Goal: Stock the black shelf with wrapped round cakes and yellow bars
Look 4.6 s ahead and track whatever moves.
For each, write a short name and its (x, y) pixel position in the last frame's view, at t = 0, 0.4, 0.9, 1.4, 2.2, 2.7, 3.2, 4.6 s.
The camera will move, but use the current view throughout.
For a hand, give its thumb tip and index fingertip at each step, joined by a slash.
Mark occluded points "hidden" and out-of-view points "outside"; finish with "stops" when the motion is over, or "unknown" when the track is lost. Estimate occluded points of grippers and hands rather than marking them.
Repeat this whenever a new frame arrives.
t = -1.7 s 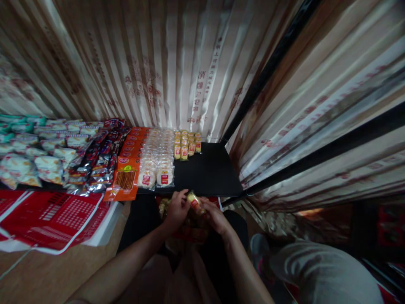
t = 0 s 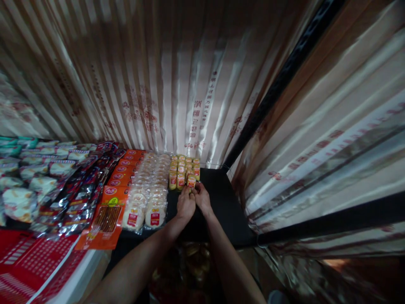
right hand: (193, 188)/(193, 184) (192, 186)/(192, 181) (191, 186)/(191, 181) (190, 186)/(190, 180) (189, 184)/(190, 177) (191, 187)/(191, 180) (199, 181)/(203, 175) (198, 178)/(196, 173)

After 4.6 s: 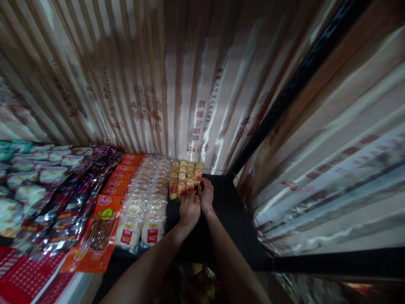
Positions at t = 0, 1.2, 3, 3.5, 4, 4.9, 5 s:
yellow wrapped bar with red label: hidden hidden hidden hidden (180, 280) (204, 234) (204, 228)

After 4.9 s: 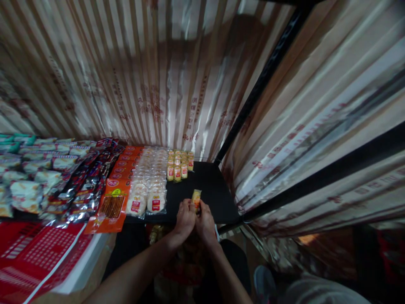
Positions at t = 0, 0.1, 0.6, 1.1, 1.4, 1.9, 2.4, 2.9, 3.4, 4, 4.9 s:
yellow wrapped bar with red label: (196, 200) (196, 197) (198, 180) (194, 167) (193, 169) (191, 169) (190, 170) (190, 168) (191, 166) (190, 165) (189, 162)
left hand: (190, 204)/(193, 203) (191, 201)/(194, 200) (195, 186)/(196, 184) (191, 177)/(191, 174) (190, 177)/(190, 174) (190, 178)/(190, 174) (190, 178)/(190, 174) (188, 177)/(190, 174) (188, 177)/(189, 174) (188, 176)/(189, 173) (182, 178)/(181, 174)
right hand: (194, 209)/(196, 199) (196, 207)/(197, 197) (198, 187)/(199, 180) (193, 173)/(196, 168) (192, 172)/(195, 168) (192, 172)/(193, 167) (192, 172)/(193, 166) (190, 170)/(192, 166) (193, 165)/(195, 164) (193, 161)/(194, 159) (187, 161)/(193, 158)

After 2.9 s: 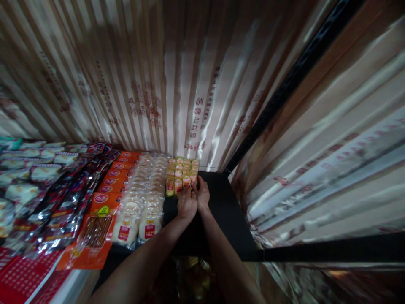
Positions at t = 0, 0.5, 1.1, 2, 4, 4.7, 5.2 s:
left hand: (191, 193)/(193, 188) (191, 193)/(192, 187) (190, 192)/(192, 187) (183, 194)/(182, 187) (170, 294)/(176, 283) (193, 264)/(194, 258) (188, 273)/(192, 260)
right hand: (194, 183)/(196, 177) (197, 178)/(200, 175) (198, 172)/(199, 169) (190, 172)/(198, 167) (189, 281)/(184, 266) unknown

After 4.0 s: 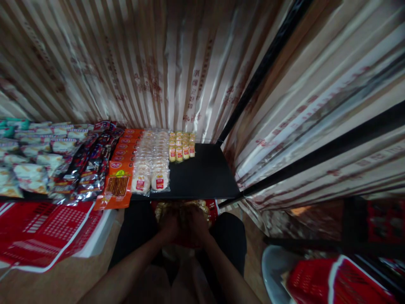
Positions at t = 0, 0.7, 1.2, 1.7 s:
left hand: (179, 223)/(182, 218) (194, 207)/(194, 205) (190, 212)/(193, 206) (192, 219)/(191, 219)

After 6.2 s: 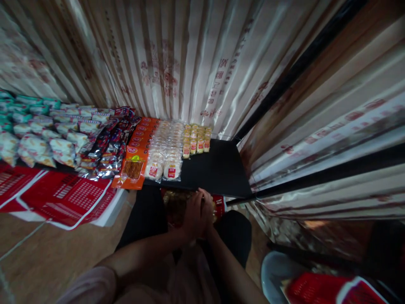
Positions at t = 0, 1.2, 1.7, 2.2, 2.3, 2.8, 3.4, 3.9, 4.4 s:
yellow wrapped bar with red label: hidden hidden hidden (191, 205) (192, 206) (199, 199) (192, 200) (198, 182) (200, 159)

